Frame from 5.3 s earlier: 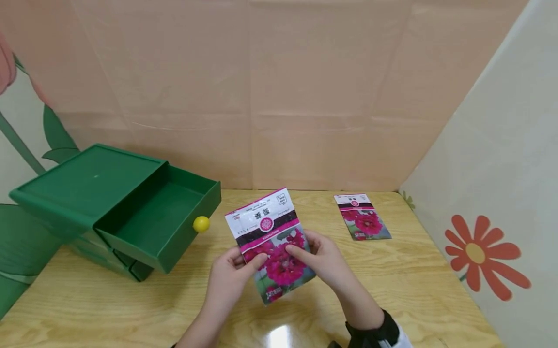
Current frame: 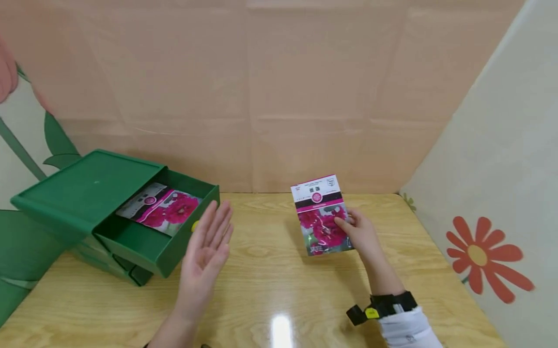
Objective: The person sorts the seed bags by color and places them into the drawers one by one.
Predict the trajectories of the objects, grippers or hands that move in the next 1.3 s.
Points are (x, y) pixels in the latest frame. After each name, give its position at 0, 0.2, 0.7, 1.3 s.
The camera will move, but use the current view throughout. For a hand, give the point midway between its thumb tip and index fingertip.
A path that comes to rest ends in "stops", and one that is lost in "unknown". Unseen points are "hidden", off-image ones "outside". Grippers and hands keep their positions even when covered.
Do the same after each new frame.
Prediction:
pink flower seed packet: (322, 216) (300, 223) (280, 236) (277, 241)
left hand: (235, 220) (252, 221) (257, 226) (278, 238)
right hand: (351, 213) (329, 220) (310, 232) (308, 232)

